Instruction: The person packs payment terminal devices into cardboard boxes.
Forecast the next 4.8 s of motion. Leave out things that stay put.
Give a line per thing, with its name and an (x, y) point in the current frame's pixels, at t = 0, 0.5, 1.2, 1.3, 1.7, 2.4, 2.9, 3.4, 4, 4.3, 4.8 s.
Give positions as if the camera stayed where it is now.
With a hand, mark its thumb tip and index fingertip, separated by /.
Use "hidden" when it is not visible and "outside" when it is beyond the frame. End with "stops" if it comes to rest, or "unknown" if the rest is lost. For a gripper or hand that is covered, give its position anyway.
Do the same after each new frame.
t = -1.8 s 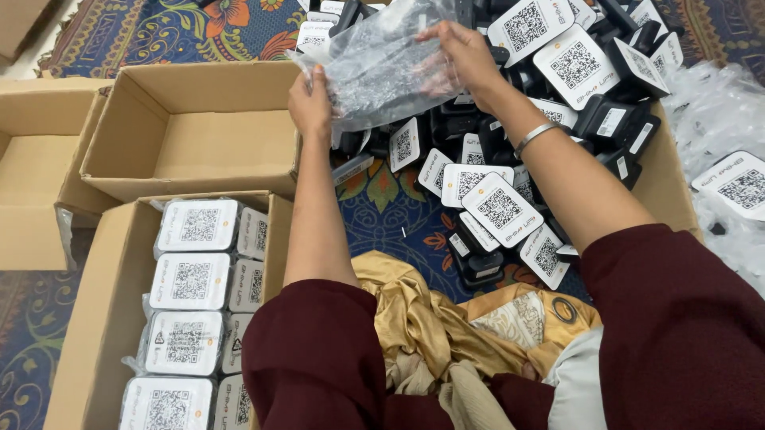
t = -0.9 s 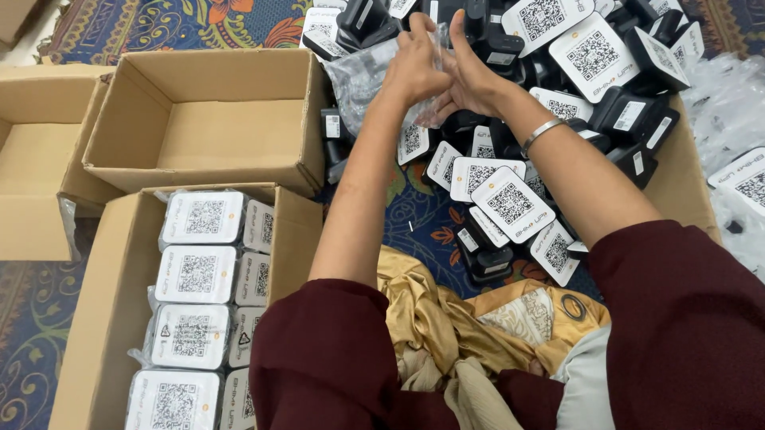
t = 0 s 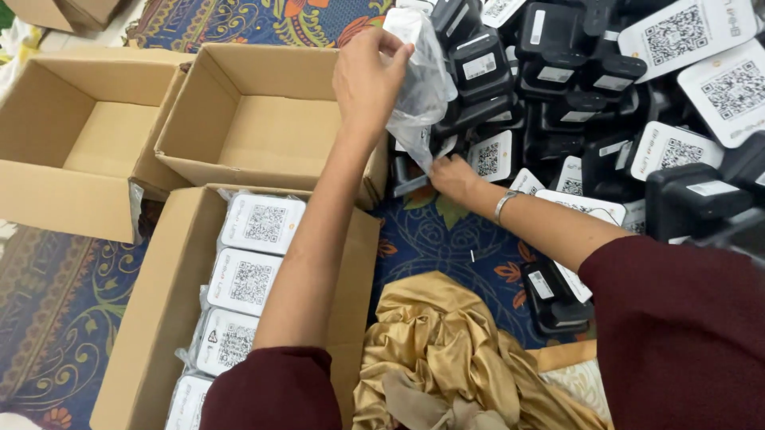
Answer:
clear plastic bag: (418, 84) (403, 103) (405, 137) (409, 137) (416, 155) (459, 243) (457, 264) (458, 275) (471, 265) (468, 243) (465, 248)
black payment terminal with white QR face: (414, 177) (410, 212) (428, 242) (435, 246) (547, 134) (481, 193) (449, 259) (450, 287) (461, 280) (459, 263) (460, 259)
left hand: (398, 45)/(391, 44) (385, 75)/(386, 67) (386, 92)/(393, 91) (386, 98)/(394, 96) (395, 117)/(413, 101) (451, 180)/(462, 132) (479, 210)/(482, 169) (441, 227)/(454, 216) (408, 223)/(417, 209) (423, 224)/(420, 193) (446, 215)/(448, 211)
right hand: (444, 186)/(436, 168) (425, 236)/(419, 200) (450, 254)/(451, 233) (456, 242)/(456, 221) (593, 118)/(566, 138) (522, 169)/(516, 185) (474, 226)/(474, 218) (461, 231)/(463, 238) (514, 242)/(519, 228) (486, 241)/(498, 207) (472, 218)/(465, 211)

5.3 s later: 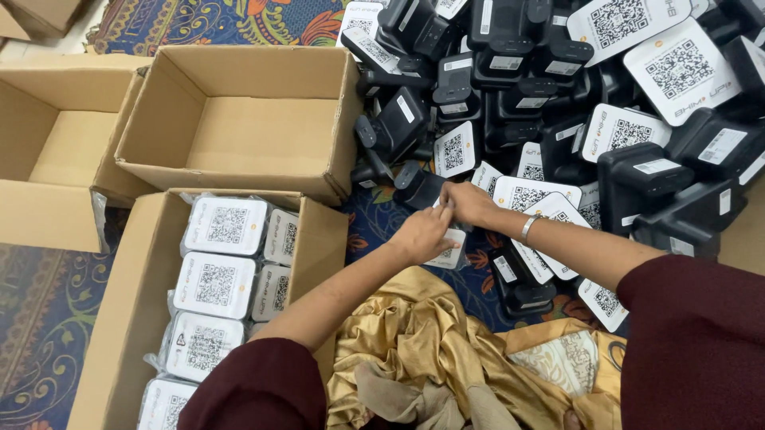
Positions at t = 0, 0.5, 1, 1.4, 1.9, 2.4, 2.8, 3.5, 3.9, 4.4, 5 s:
clear plastic bag: (445, 239) (433, 255) (294, 268) outside outside (58, 276) (103, 306) stops
black payment terminal with white QR face: (445, 246) (432, 260) (300, 271) outside outside (60, 275) (102, 303) stops
clear plastic bag: hidden hidden hidden hidden hidden hidden hidden hidden hidden outside (475, 90)
left hand: (456, 241)/(449, 206) (444, 234)/(430, 221) (338, 197)/(341, 193) (223, 260)/(223, 251) (178, 215)/(180, 220) (217, 200)/(204, 213) (366, 90)/(362, 84) (720, 192)/(703, 178) (710, 193)/(695, 180) (600, 105)/(583, 109) (420, 50)/(431, 67)
right hand: (446, 209)/(448, 201) (448, 187)/(454, 188) (381, 174)/(384, 177) (254, 234)/(255, 197) (205, 252)/(163, 220) (298, 194)/(267, 176) (477, 131)/(485, 106) outside outside (750, 62)/(746, 62) (501, 55)/(484, 56)

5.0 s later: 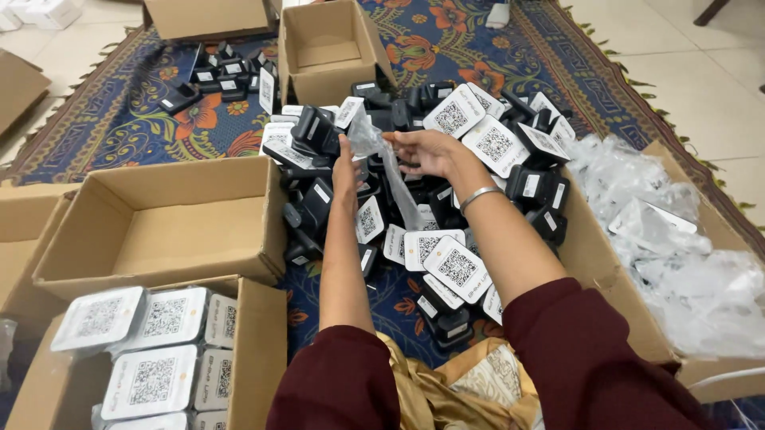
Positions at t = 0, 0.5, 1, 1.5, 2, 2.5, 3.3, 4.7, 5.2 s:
clear plastic bag: (385, 161) (363, 190) (389, 203) (361, 187) (363, 193) (343, 190) (374, 168) (352, 144) (340, 168)
black payment terminal with white QR face: (366, 259) (366, 259) (366, 259) (366, 259) (366, 259) (366, 259) (366, 259) (366, 259) (376, 246)
left hand: (343, 139)/(353, 153) (327, 158)/(324, 168) (330, 151)/(347, 164) (320, 163)/(325, 175) (302, 172)/(311, 181) (280, 184)/(292, 186) (304, 166)/(305, 174) (323, 144)/(328, 138) (320, 172)/(319, 153)
right hand: (394, 136)/(385, 139) (381, 157)/(371, 157) (400, 156)/(386, 158) (411, 196)/(407, 197) (407, 164)/(413, 178) (385, 173)/(394, 174) (420, 127)/(407, 121) (404, 156)/(402, 171) (394, 262)/(379, 246)

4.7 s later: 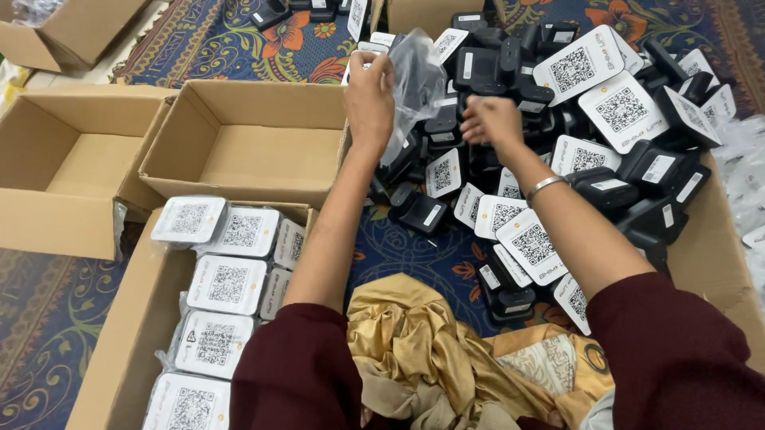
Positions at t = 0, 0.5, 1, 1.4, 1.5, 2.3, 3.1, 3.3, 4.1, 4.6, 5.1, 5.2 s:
clear plastic bag: (412, 84) (394, 108) (390, 112) (432, 131) (446, 157) (425, 219) (412, 238) (414, 242) (418, 236) (419, 226) (420, 238) (420, 238)
black payment terminal with white QR face: (418, 211) (420, 195) (433, 164) (517, 64) (513, 86) (475, 182) (410, 242) (411, 251) (415, 258) (418, 254) stops
left hand: (380, 80)/(386, 74) (372, 113)/(374, 91) (363, 116)/(375, 91) (404, 129)/(419, 96) (424, 131)/(434, 96) (433, 157)/(445, 119) (438, 188)/(433, 154) (420, 195)/(423, 192) (394, 195)/(395, 193) (377, 201)/(370, 184) (416, 219)/(409, 212) (417, 218)/(406, 210)
right hand: (471, 103)/(465, 121) (438, 219)/(425, 200) (457, 158)/(461, 159) (564, 64)/(526, 74) (558, 70)/(522, 79) (491, 151)/(483, 159) (423, 211)/(422, 207) (410, 232)/(422, 227) (454, 225)/(454, 219) (453, 206)/(462, 186) (424, 215)/(417, 209) (422, 210)/(416, 205)

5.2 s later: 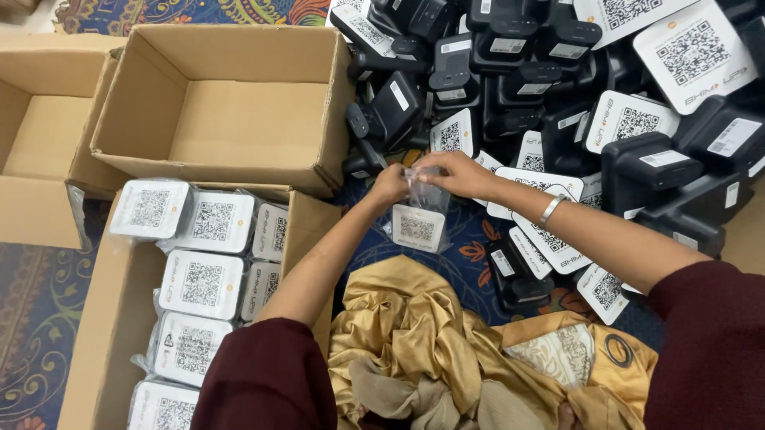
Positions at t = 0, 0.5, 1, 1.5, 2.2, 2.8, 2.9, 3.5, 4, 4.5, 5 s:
clear plastic bag: (420, 213) (432, 225) (404, 194) (259, 222) (140, 261) (129, 279) stops
black payment terminal with white QR face: (418, 227) (429, 228) (402, 191) (263, 223) (142, 257) (129, 277) stops
clear plastic bag: hidden hidden hidden hidden hidden hidden hidden hidden outside (650, 15) (518, 38)
left hand: (417, 185)/(406, 174) (442, 221)/(431, 195) (384, 184)/(380, 187) (288, 254)/(284, 237) (177, 268)/(182, 264) (304, 170)/(301, 161) (412, 126)/(413, 113) (701, 162)/(705, 143) (728, 164)/(734, 147) outside (407, 32)/(455, 60)
right hand: (421, 181)/(415, 175) (432, 194)/(430, 183) (422, 179)/(452, 168) (308, 225)/(297, 194) (232, 281)/(186, 262) (337, 136)/(324, 124) (443, 81)/(443, 76) outside outside outside outside

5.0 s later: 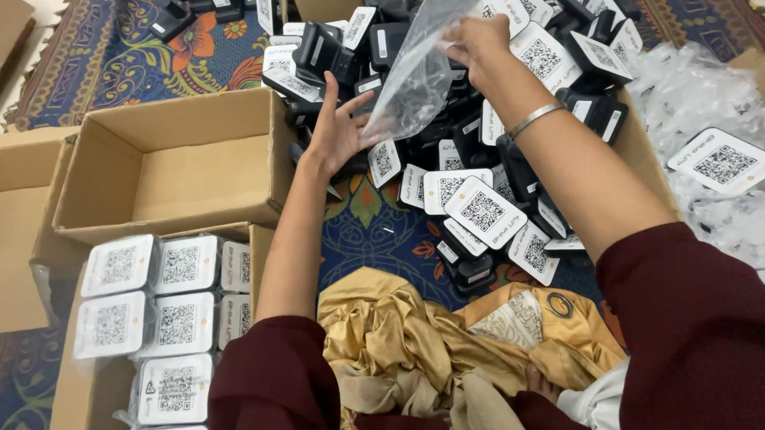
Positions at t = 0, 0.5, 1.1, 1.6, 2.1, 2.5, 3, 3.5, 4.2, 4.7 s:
clear plastic bag: (416, 74) (379, 63) (326, 111) (330, 105) (368, 99) (360, 108) (377, 101) (353, 127) (328, 143) (361, 120)
left hand: (327, 78)/(373, 97) (339, 100)/(329, 86) (274, 123)/(283, 127) (275, 121)/(282, 128) (297, 112)/(304, 124) (300, 115)/(308, 129) (304, 123)/(304, 134) (420, 76)/(383, 56) (292, 123)/(295, 123) (324, 113)/(329, 110)
right hand: (447, 28)/(455, 15) (438, 49)/(437, 39) (409, 97)/(399, 82) (373, 84)/(386, 73) (407, 42)/(428, 57) (398, 64)/(383, 48) (420, 37)/(403, 25) (418, 40)/(393, 50) (392, 106)/(392, 116) (390, 158)/(405, 146)

